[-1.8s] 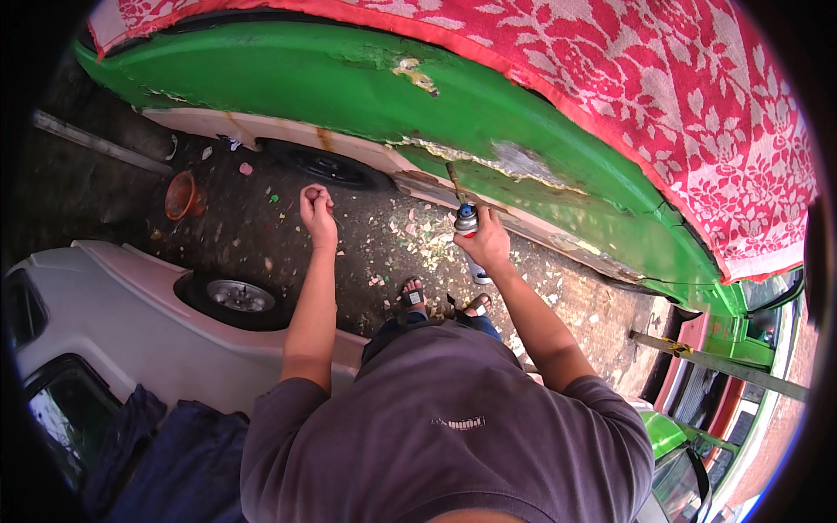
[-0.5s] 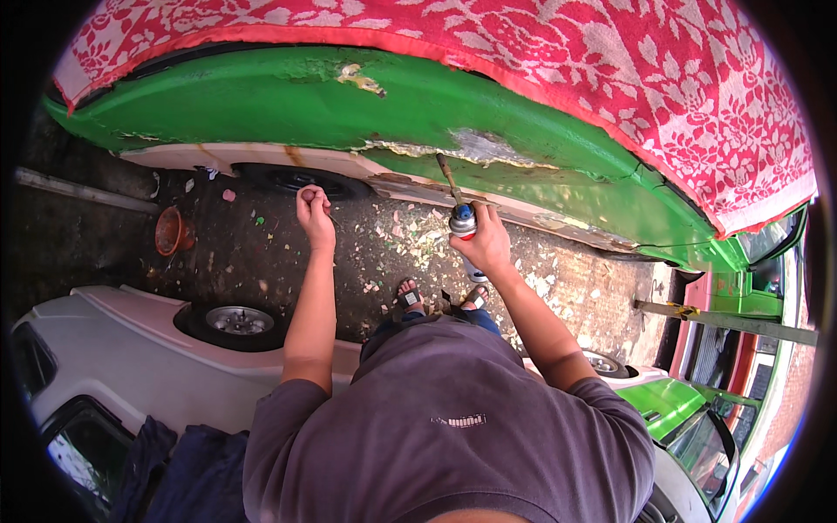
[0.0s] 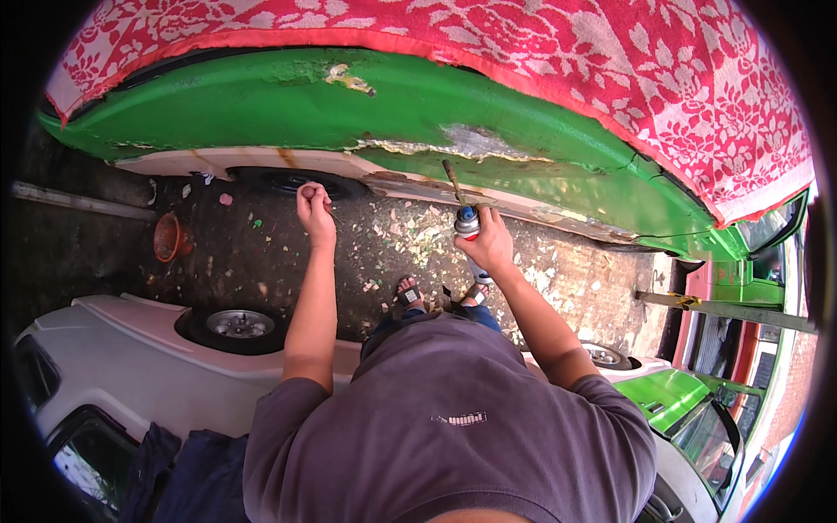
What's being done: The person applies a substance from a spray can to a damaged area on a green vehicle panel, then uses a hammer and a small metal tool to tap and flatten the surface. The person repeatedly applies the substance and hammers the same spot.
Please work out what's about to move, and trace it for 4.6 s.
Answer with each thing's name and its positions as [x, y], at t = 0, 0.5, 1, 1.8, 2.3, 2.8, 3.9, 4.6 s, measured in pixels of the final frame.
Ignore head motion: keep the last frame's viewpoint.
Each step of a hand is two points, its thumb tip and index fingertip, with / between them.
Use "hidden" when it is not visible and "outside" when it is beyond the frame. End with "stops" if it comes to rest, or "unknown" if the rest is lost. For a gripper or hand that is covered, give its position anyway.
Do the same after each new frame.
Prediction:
butane canister with torch head: [468, 228] [462, 224] [466, 224] [470, 225] [462, 223] [469, 223] [545, 242] [551, 237]
scraper with brown wooden handle: [311, 194] [305, 199] [309, 194] [309, 195] [305, 194] [306, 196] [390, 179] [404, 182]
left hand: [318, 188]/[319, 189] [313, 192]/[312, 195] [318, 187]/[316, 189] [318, 188]/[318, 190] [314, 187]/[314, 189] [316, 189]/[315, 190] [400, 175]/[400, 178] [413, 177]/[413, 181]
right hand: [461, 239]/[478, 206] [456, 234]/[473, 203] [457, 235]/[477, 204] [460, 235]/[480, 206] [453, 234]/[472, 203] [460, 234]/[479, 202] [535, 250]/[557, 224] [541, 245]/[562, 220]

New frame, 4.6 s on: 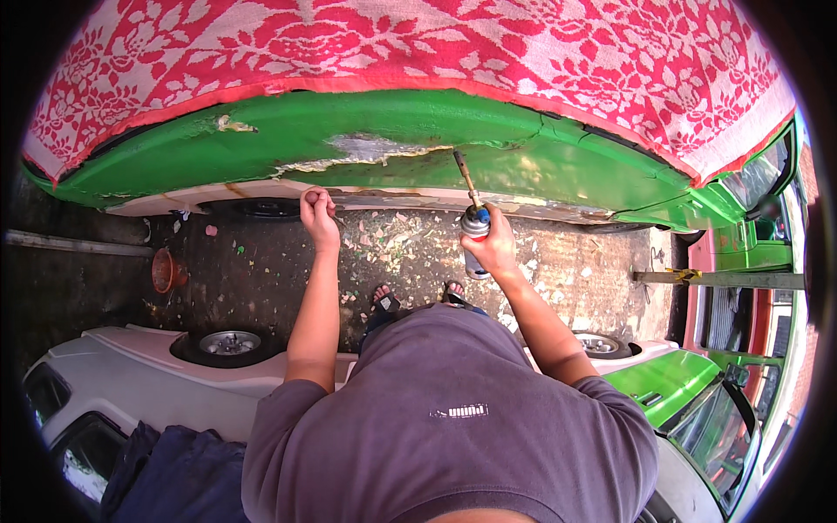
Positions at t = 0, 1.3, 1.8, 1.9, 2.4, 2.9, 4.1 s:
butane canister with torch head: [476, 226] [418, 231] [425, 235] [423, 235] [397, 230] [391, 227] [382, 225]
scraper with brown wooden handle: [314, 197] [268, 222] [269, 218] [270, 216] [258, 220] [254, 221] [248, 219]
left hand: [322, 192]/[323, 195] [275, 217]/[275, 217] [276, 213]/[276, 213] [276, 211]/[277, 212] [264, 214]/[265, 215] [260, 215]/[260, 216] [255, 213]/[255, 214]
right hand: [466, 236]/[486, 206] [410, 241]/[425, 210] [416, 245]/[433, 214] [414, 245]/[431, 214] [391, 240]/[403, 210] [383, 238]/[396, 207] [376, 237]/[389, 206]

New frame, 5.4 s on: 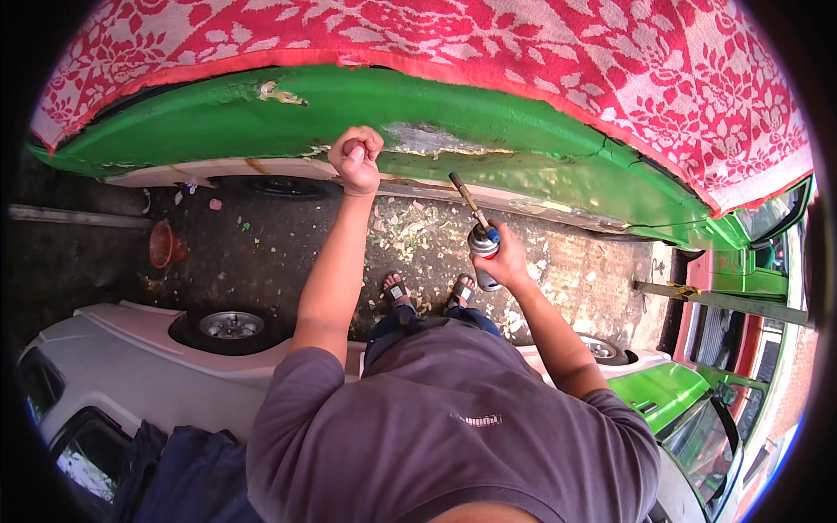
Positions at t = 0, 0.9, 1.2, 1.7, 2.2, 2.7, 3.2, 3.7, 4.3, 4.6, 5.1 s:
butane canister with torch head: [484, 243] [490, 218] [489, 219] [496, 216] [488, 227] [479, 233] [474, 229] [464, 227] [427, 215] [425, 219] [414, 218]
scraper with brown wooden handle: [352, 149] [372, 146] [370, 144] [366, 154] [371, 146] [388, 138] [375, 145] [322, 156] [263, 209] stops
left hand: [358, 151]/[369, 150] [378, 148]/[385, 146] [376, 151]/[384, 149] [373, 151]/[381, 150] [378, 143]/[386, 142] [395, 143]/[401, 143] [381, 149]/[390, 147] [323, 159]/[337, 155] [261, 198]/[269, 202] [265, 197]/[270, 201] [268, 194]/[274, 199]
right hand: [476, 256]/[491, 223] [481, 229]/[496, 195] [479, 231]/[494, 196] [487, 229]/[499, 193] [482, 240]/[491, 206] [473, 245]/[484, 213] [465, 242]/[481, 210] [457, 241]/[472, 210] [421, 227]/[434, 196] [418, 230]/[432, 198] [407, 231]/[422, 197]

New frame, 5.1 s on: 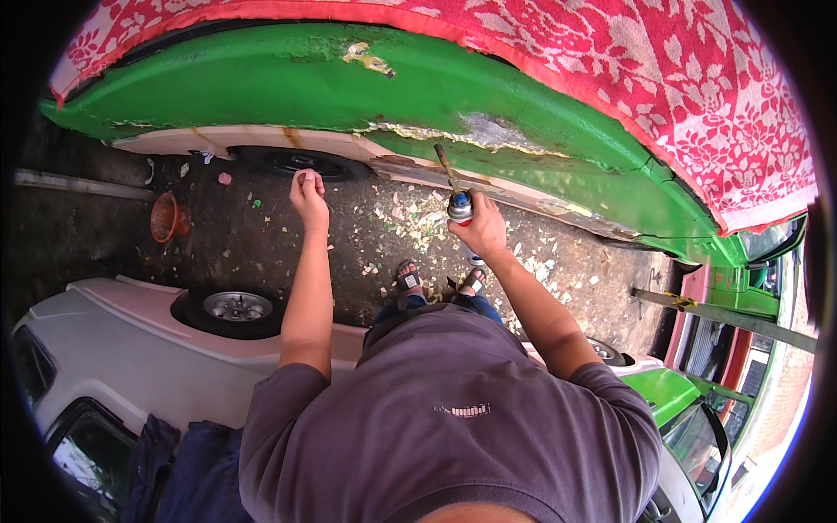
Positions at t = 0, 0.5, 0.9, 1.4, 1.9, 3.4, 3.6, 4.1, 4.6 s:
butane canister with torch head: [462, 212] [457, 212] [458, 212] [456, 214] [435, 208] [423, 200] [421, 198] [435, 201] [442, 207]
scraper with brown wooden handle: [307, 182] [308, 180] [304, 184] [305, 186] [290, 189] [289, 192] [287, 194] [298, 186] [303, 187]
left hand: [309, 172]/[316, 177] [310, 170]/[316, 176] [306, 173]/[312, 178] [307, 176]/[313, 181] [290, 179]/[297, 183] [289, 183]/[297, 186] [288, 185]/[295, 189] [300, 176]/[308, 181] [305, 179]/[314, 182]
right hand: [453, 224]/[471, 192] [448, 221]/[466, 192] [449, 222]/[467, 193] [447, 224]/[465, 194] [428, 217]/[443, 187] [415, 211]/[431, 180] [413, 209]/[429, 178] [429, 213]/[445, 183] [434, 219]/[451, 188]

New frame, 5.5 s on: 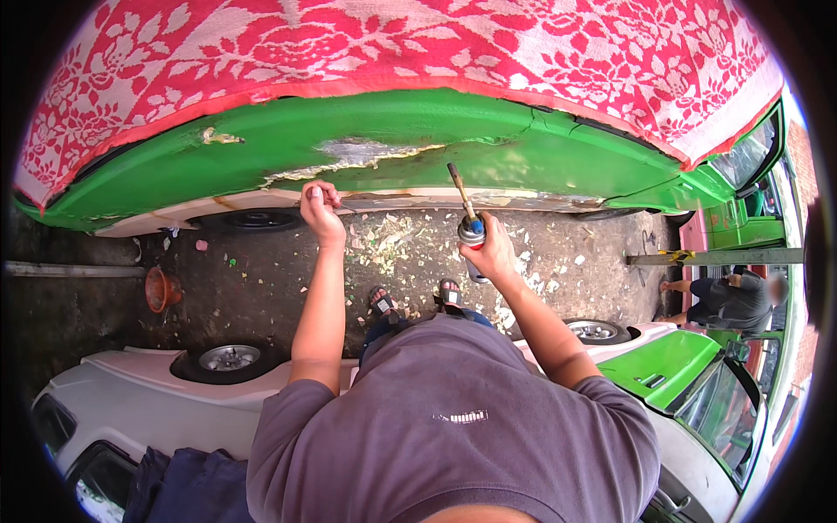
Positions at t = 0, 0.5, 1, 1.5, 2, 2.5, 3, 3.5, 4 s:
butane canister with torch head: [472, 234] [496, 224] [486, 223] [490, 226] [479, 232] [440, 246] [392, 283] [381, 279] [367, 286]
scraper with brown wooden handle: [315, 195] [346, 195] [344, 197] [340, 204] [391, 240] [392, 263] [372, 300] [357, 290] [345, 305]
left hand: [312, 187]/[325, 188] [344, 187]/[354, 188] [343, 190]/[354, 191] [337, 197]/[348, 196] [404, 234]/[401, 242] [412, 268]/[409, 257] [394, 309]/[385, 288] [378, 301]/[369, 282] [367, 313]/[359, 293]
right hand: [464, 245]/[483, 214] [487, 236]/[504, 204] [479, 235]/[494, 201] [481, 238]/[496, 205] [470, 245]/[481, 211] [444, 245]/[443, 216] [396, 273]/[390, 255] [393, 257]/[389, 249] [395, 234]/[394, 253]

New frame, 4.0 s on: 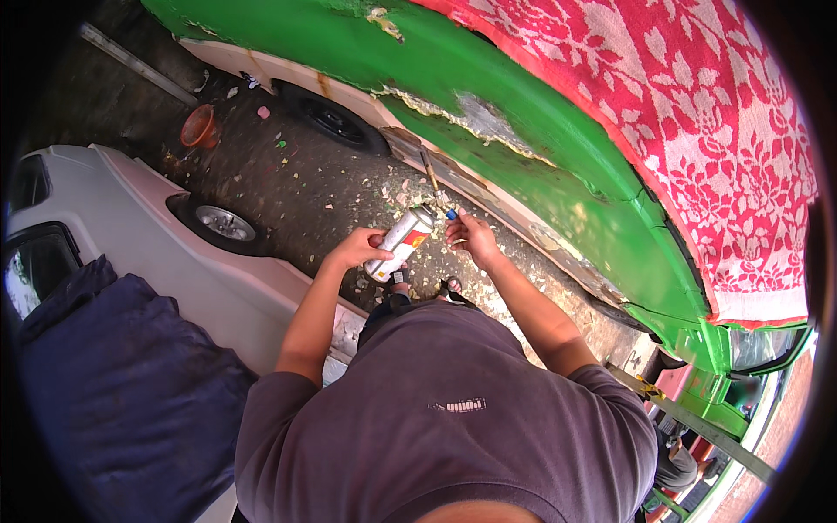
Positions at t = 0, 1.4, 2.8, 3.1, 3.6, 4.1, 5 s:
butane canister with torch head: [407, 237] [400, 227] [389, 216] [386, 214] [387, 212] [406, 222] [423, 261]
scraper with brown wooden handle: [375, 241] [369, 232] [357, 221] [356, 220] [358, 221] [380, 239] [398, 282]
left hand: [391, 259]/[393, 238] [383, 251]/[386, 228] [370, 240]/[375, 216] [367, 238]/[373, 215] [371, 237]/[370, 214] [401, 250]/[392, 227] [418, 283]/[406, 266]
right hand: [461, 209]/[448, 224] [445, 202]/[441, 216] [429, 193]/[427, 206] [429, 191]/[424, 202] [436, 183]/[430, 196] [446, 180]/[441, 195] [428, 235]/[426, 240]

